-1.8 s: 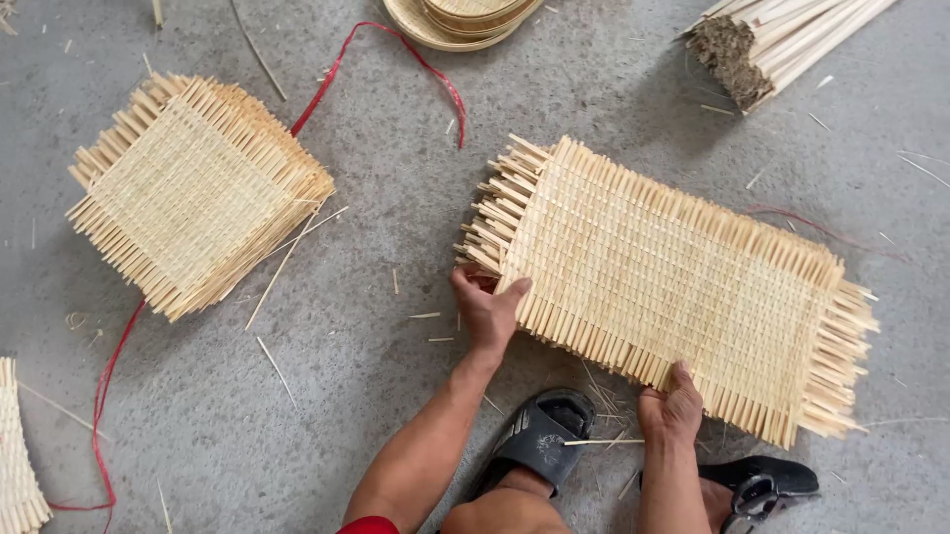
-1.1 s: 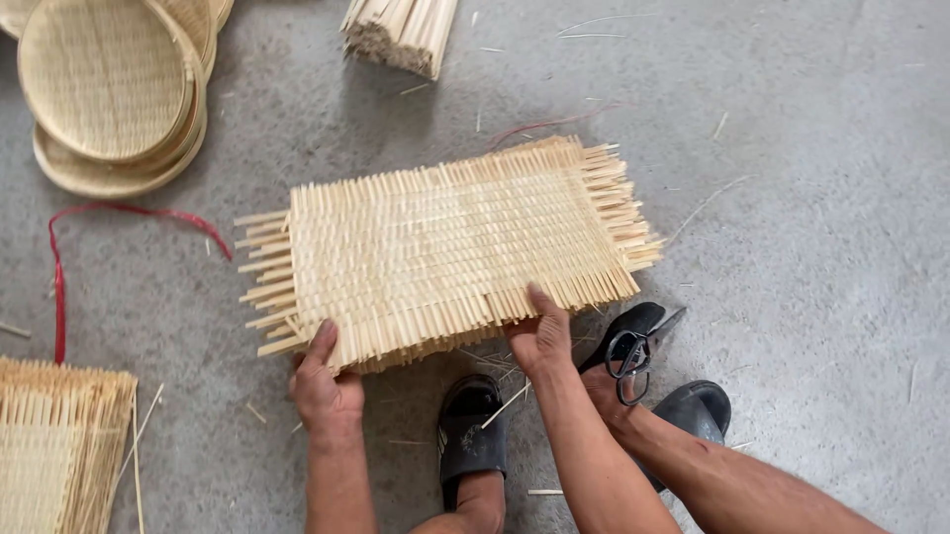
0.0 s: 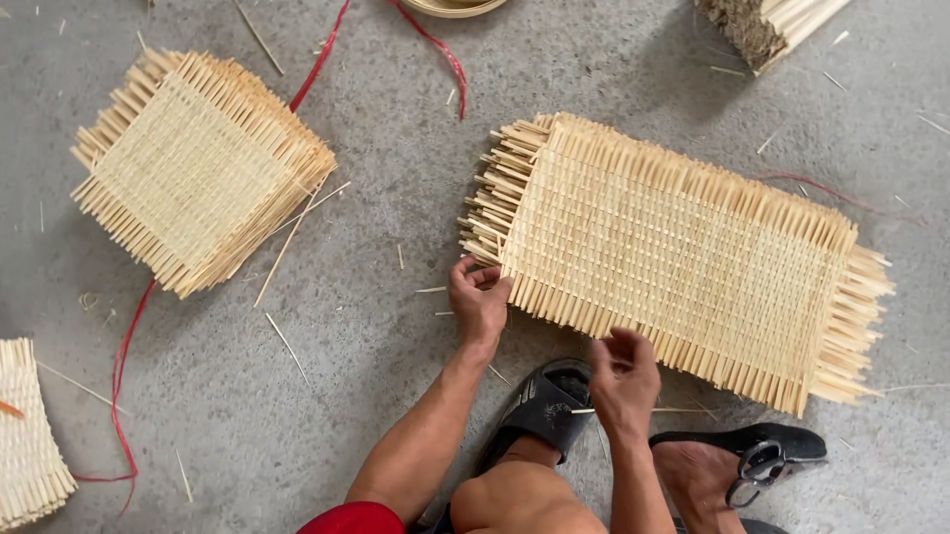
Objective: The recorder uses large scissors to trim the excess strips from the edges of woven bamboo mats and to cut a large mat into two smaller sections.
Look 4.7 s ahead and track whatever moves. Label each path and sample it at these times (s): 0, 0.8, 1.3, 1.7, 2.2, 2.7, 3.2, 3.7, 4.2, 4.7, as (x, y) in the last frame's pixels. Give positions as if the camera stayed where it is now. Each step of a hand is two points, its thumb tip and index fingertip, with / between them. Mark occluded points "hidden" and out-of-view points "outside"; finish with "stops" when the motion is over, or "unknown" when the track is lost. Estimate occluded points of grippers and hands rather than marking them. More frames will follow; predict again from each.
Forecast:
large black scissors: (762, 467) (762, 467) (762, 467) (762, 467) (762, 467) (762, 467) (775, 473) (876, 492) (633, 424) (629, 375)
left hand: (509, 279)/(473, 257) (505, 288)/(497, 279) (499, 287)/(492, 286) (540, 293)/(528, 294) (547, 294)/(537, 288) (543, 286)/(547, 266) (605, 324)/(599, 293) (622, 293)/(615, 284) (618, 289)/(615, 282) (613, 293)/(608, 287)
right hand: (596, 345)/(617, 334) (573, 308)/(566, 271) (575, 302)/(567, 270) (575, 303)/(567, 269) (569, 304)/(565, 273) (610, 346)/(632, 317) (789, 463)/(797, 500) (777, 495)/(831, 505) (618, 442)/(604, 459) (610, 387)/(609, 408)

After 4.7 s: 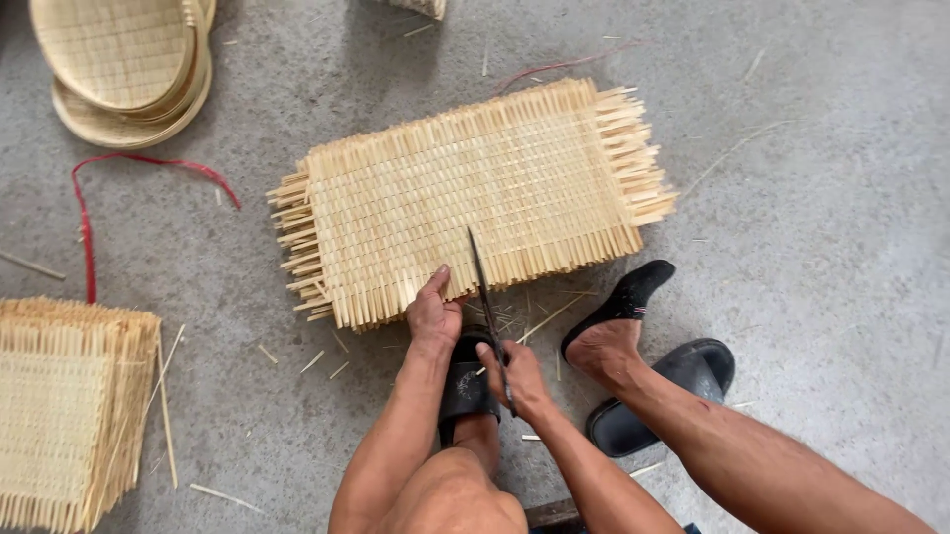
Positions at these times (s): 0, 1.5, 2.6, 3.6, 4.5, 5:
large black scissors: (491, 326) (484, 273) (472, 218) (424, 287) stops
woven bamboo mats: (468, 200) (464, 195) (390, 238) (555, 193) (525, 147) outside
left hand: (445, 269)/(444, 266) (441, 276)/(441, 275) (436, 286)/(434, 281) (435, 204)/(439, 150) (463, 194)/(447, 176) (28, 417)/(35, 408)
right hand: (481, 348)/(497, 363) (480, 295)/(486, 305) (487, 245)/(474, 259) (605, 263)/(597, 232) (600, 267)/(559, 299) unknown

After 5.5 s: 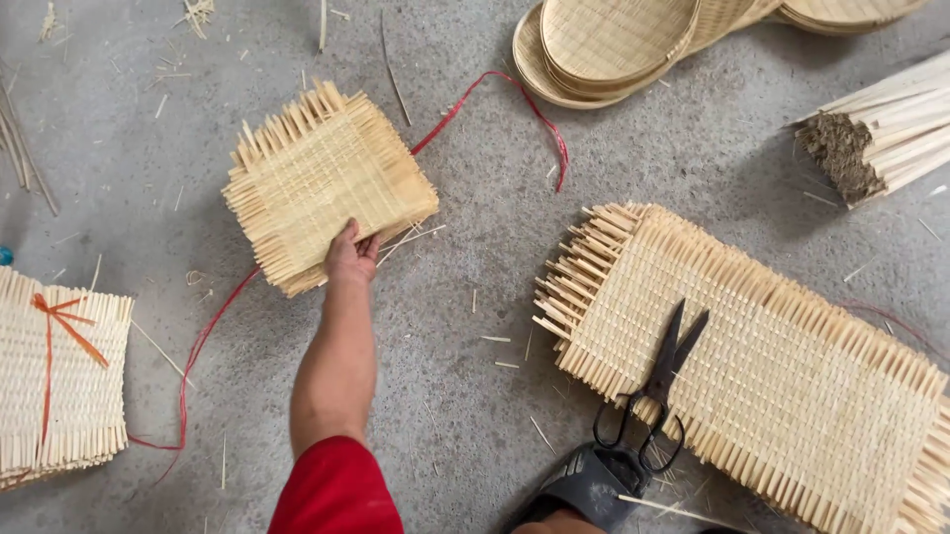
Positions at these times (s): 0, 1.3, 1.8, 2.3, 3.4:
large black scissors: (658, 386) outside outside stops
woven bamboo mats: (324, 181) (345, 192) stops
woven bamboo mats: (757, 374) (775, 395) (863, 389) (783, 392) (887, 420)
left hand: (352, 220)/(349, 218) (619, 365)/(587, 331) (703, 430)/(688, 449) (593, 357)/(576, 341) (713, 460)/(713, 467)
right hand: (768, 497)/(770, 501) outside outside/(821, 514) (779, 480)/(771, 471) outside/(819, 508)

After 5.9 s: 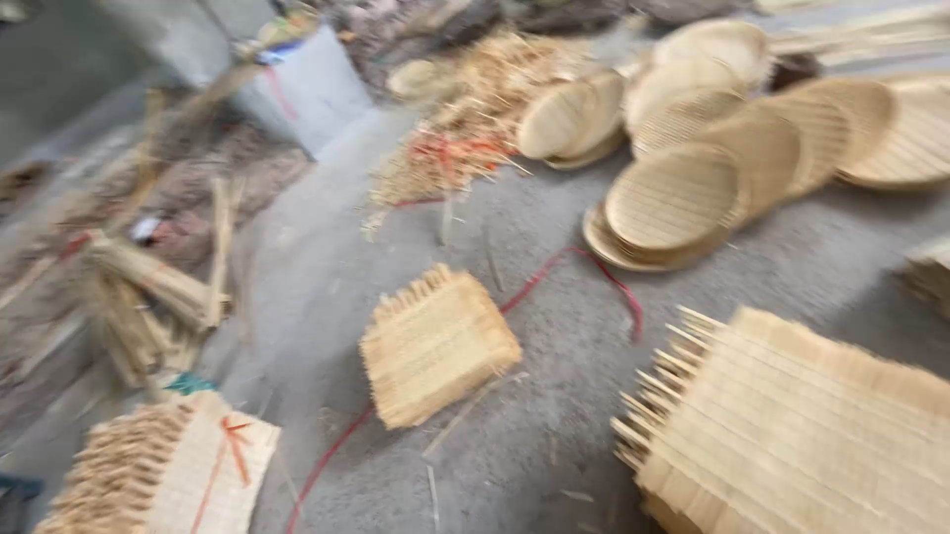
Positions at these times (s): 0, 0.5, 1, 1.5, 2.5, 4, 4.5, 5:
woven bamboo mats: hidden (852, 520) (833, 490) (843, 482) (819, 478) (826, 480) (839, 484) (840, 476)

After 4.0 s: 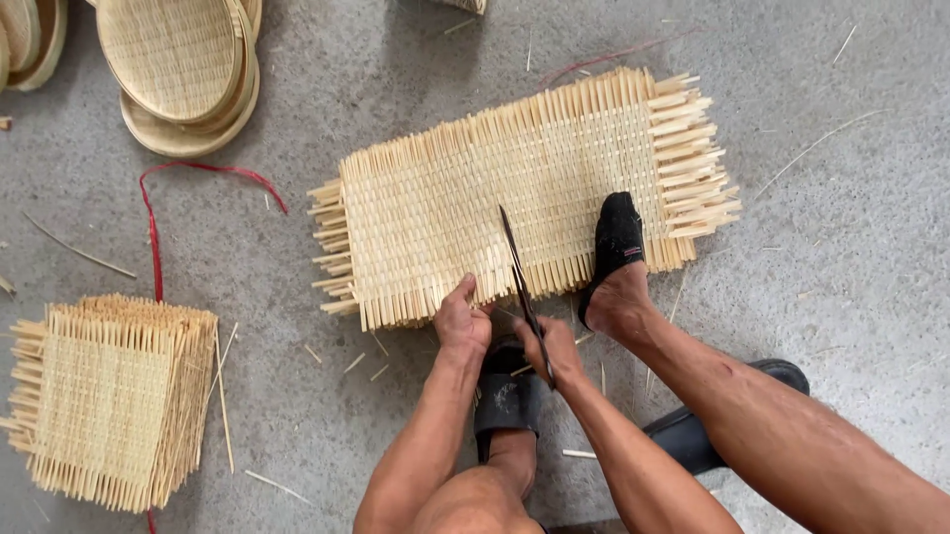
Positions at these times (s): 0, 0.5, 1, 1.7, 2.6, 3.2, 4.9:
large black scissors: (527, 304) (521, 276) (522, 237) (518, 218) (519, 201) (502, 212) (430, 277)
woven bamboo mats: (502, 200) (500, 201) (491, 198) (434, 228) (423, 232) (403, 227) (515, 153)
left hand: (467, 278)/(468, 275) (467, 278)/(471, 274) (463, 269)/(467, 265) (463, 276)/(466, 271) (459, 278)/(461, 273) (438, 280)/(437, 272) (456, 205)/(448, 196)
right hand: (519, 320)/(526, 331) (517, 308)/(525, 322) (518, 261)/(521, 281) (526, 246)/(517, 264) (534, 229)/(524, 244) (505, 233)/(502, 247) (644, 280)/(610, 296)

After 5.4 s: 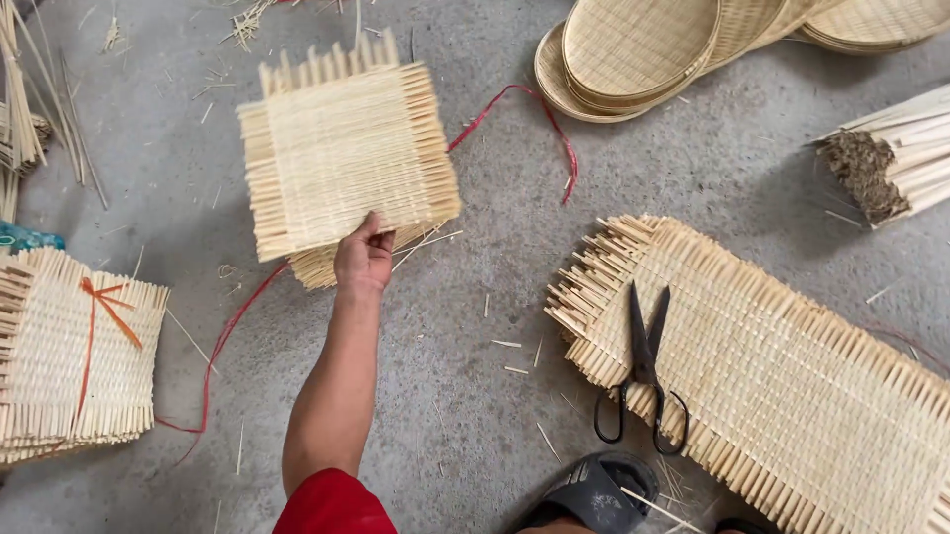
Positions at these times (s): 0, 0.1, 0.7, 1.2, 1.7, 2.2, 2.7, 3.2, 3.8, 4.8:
large black scissors: (644, 371) (644, 371) (644, 371) (668, 448) outside outside stops
woven bamboo mats: (346, 156) (326, 171) (355, 216) stops
woven bamboo mat: (764, 386) (764, 386) (764, 386) (764, 386) (787, 422) (811, 434) (826, 425) (809, 441) (802, 441) (788, 436)
left hand: (375, 215)/(373, 210) (363, 219)/(363, 215) (495, 304)/(492, 301) (599, 377)/(579, 359) (611, 382)/(592, 376) (635, 378)/(613, 367) (669, 389)/(668, 385) (608, 369)/(585, 371) (603, 367)/(578, 368) (598, 364)/(574, 358)

